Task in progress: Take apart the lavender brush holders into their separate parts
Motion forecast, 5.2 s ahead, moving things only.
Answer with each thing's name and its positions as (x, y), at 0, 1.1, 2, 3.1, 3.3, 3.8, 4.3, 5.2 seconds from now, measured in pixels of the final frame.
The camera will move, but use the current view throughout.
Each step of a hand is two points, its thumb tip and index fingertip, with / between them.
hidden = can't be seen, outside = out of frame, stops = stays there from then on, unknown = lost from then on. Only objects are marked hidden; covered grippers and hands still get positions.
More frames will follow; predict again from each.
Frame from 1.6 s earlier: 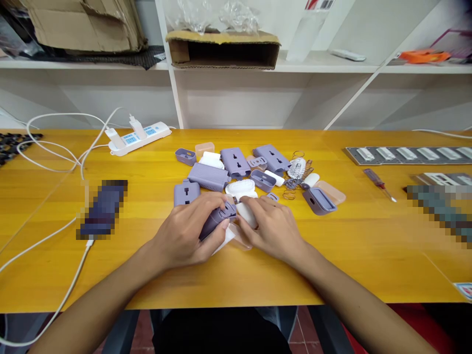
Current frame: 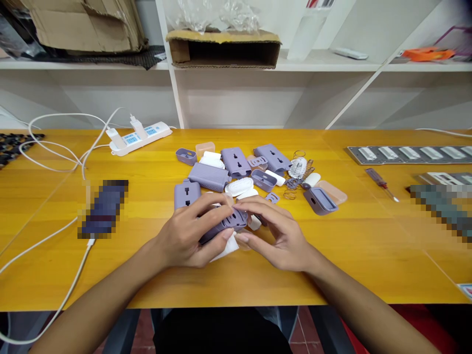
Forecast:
lavender holder body with white brush: (221, 233) (228, 231) (230, 232) (227, 234) (231, 231) (231, 231) (233, 232) (233, 227)
lavender end cap with hole: hidden hidden hidden (222, 276) (225, 264) (224, 270) (227, 271) (226, 262)
lavender slotted plate: (234, 219) (239, 216) (249, 214) (241, 203) hidden hidden hidden hidden
left hand: (226, 229)/(238, 213) (233, 239)/(238, 200) (230, 242)/(239, 204) (243, 246)/(231, 181) (251, 284)/(247, 193) (241, 260)/(245, 195) (241, 273)/(245, 197) (233, 279)/(246, 192)
right hand: (241, 235)/(234, 209) (240, 229)/(242, 212) (246, 225)/(247, 210) (242, 218)/(237, 221) (248, 209)/(249, 220) (251, 207)/(251, 217) (251, 205)/(251, 217) (250, 201)/(250, 216)

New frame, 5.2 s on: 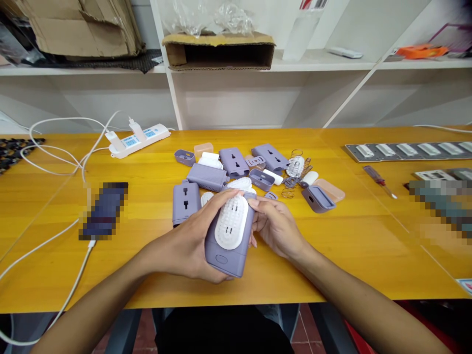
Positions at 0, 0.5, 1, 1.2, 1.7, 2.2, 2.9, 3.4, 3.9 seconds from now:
lavender holder body with white brush: (231, 226) (245, 194) (231, 194) (232, 209) (229, 223) (231, 220) (234, 227) (231, 228) (244, 220)
lavender end cap with hole: (224, 261) (215, 210) (193, 196) (195, 194) (208, 192) (214, 192) (217, 195) (221, 190) (238, 221)
lavender slotted plate: hidden hidden hidden hidden (242, 267) (239, 251) (242, 261) (234, 276) hidden
left hand: (232, 277)/(243, 191) (232, 233)/(218, 173) (222, 212)/(199, 181) (214, 205)/(206, 183) (213, 189)/(213, 189) (211, 188)/(232, 195) (223, 197)/(240, 206) (236, 233)/(218, 173) (240, 253)/(228, 183)
right hand: (247, 200)/(248, 215) (267, 190)/(258, 197) (254, 207)/(243, 193) (254, 218)/(248, 185) (241, 224)/(234, 193) (246, 232)/(239, 190) (247, 242)/(241, 194) (244, 244)/(240, 197) (254, 235)/(246, 209)

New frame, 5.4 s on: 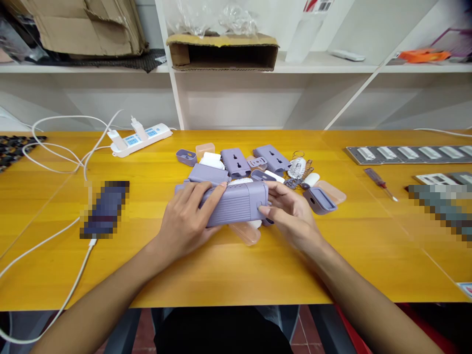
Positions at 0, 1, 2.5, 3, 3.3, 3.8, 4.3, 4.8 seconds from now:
lavender holder body with white brush: (227, 205) (224, 203) (221, 202) (220, 200) (218, 199) (222, 203) (235, 213) (237, 223)
lavender end cap with hole: (257, 201) (254, 205) (258, 205) (262, 201) (251, 206) (263, 197) (250, 175) (265, 191)
left hand: (221, 213)/(225, 185) (216, 208)/(226, 183) (213, 208)/(221, 183) (212, 208)/(223, 181) (217, 216)/(221, 178) (234, 224)/(220, 185) (226, 204)/(234, 225) (231, 209)/(234, 234)
right hand: (257, 207)/(257, 188) (249, 214)/(251, 201) (255, 211)/(257, 203) (261, 206)/(260, 199) (260, 201)/(255, 182) (281, 218)/(256, 176) (256, 222)/(249, 181) (276, 199)/(261, 180)

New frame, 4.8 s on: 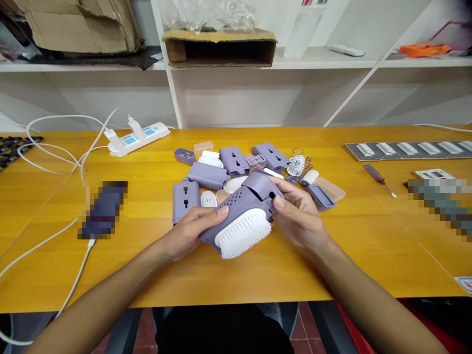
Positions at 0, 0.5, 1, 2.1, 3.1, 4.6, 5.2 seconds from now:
lavender holder body with white brush: (236, 222) (235, 212) (245, 197) (237, 205) (226, 207) (211, 205) (177, 178)
lavender end cap with hole: (263, 189) (270, 185) (272, 176) (268, 179) (275, 188) (295, 189) (311, 179)
lavender slotted plate: hidden hidden (216, 208) hidden hidden (250, 193) (244, 166)
metal coil spring: hidden hidden hidden hidden hidden (261, 192) (265, 172)
left hand: (230, 207)/(233, 233) (219, 195)/(233, 221) (221, 202)/(233, 195) (225, 211)/(224, 190) (219, 210)/(212, 189) (212, 204)/(198, 187) (177, 174)/(174, 156)
right hand: (274, 197)/(259, 179) (278, 185)/(266, 183) (278, 177)/(270, 178) (274, 183)/(265, 181) (279, 183)/(269, 185) (269, 190)/(278, 186) (285, 174)/(296, 174)

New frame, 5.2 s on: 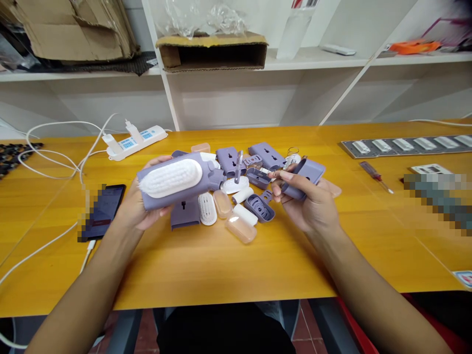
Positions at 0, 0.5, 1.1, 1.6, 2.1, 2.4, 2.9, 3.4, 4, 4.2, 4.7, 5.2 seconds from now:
lavender holder body with white brush: (173, 180) (183, 182) (196, 176) (202, 180) (207, 185) (203, 186) stops
lavender end cap with hole: (304, 178) (281, 183) (299, 179) (297, 180) (297, 181) (295, 186) (262, 217) (244, 231) (261, 198) (292, 175) (278, 195) (275, 195)
lavender slotted plate: (239, 167) (221, 184) (239, 167) (238, 168) (236, 168) (226, 176) (220, 240) (170, 253) (125, 204) (126, 189) (121, 187) (248, 195)
metal coil spring: (260, 172) (243, 187) (259, 173) (258, 172) (257, 173) (255, 179) (244, 224) (205, 238) (172, 202) (172, 194) (167, 193) (233, 231)
left hand: (172, 176)/(170, 159) (180, 182)/(178, 160) (176, 191)/(203, 174) (179, 194)/(206, 174) (187, 205)/(217, 187) (207, 213)/(212, 176) (244, 252)/(229, 197) (243, 239)/(247, 229) (214, 205)/(214, 203) (208, 199)/(209, 199) (205, 199)/(206, 200) (240, 259)/(258, 243)
right hand: (279, 173)/(290, 173) (257, 184)/(268, 180) (277, 171)/(289, 173) (275, 172)/(288, 172) (274, 172)/(286, 172) (280, 180)/(279, 179) (268, 209)/(242, 219) (248, 225)/(232, 236) (265, 189)/(253, 182) (292, 171)/(288, 160) (271, 191)/(275, 192) (265, 216)/(251, 177)

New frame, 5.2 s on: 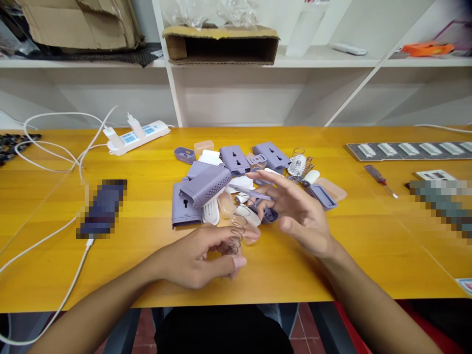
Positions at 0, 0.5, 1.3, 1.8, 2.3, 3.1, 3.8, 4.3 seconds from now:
lavender slotted plate: (254, 195) (262, 209) (245, 217) (244, 223) (244, 225) (243, 220) (240, 220) (239, 217)
metal coil spring: (237, 232) (231, 229) (221, 223) (220, 227) (224, 226) (221, 229) (232, 223) (231, 221)
left hand: (245, 261)/(263, 244) (247, 246)/(252, 225) (245, 225)/(244, 226) (249, 234)/(245, 233) (247, 227)/(243, 234) (243, 232)/(239, 228) (240, 235)/(234, 238) (236, 229)/(238, 228)
right hand: (273, 218)/(259, 176) (246, 231)/(258, 224) (244, 244)/(233, 197) (246, 252)/(237, 203) (244, 255)/(236, 205) (247, 248)/(237, 203) (244, 245)/(236, 202) (245, 235)/(235, 203)

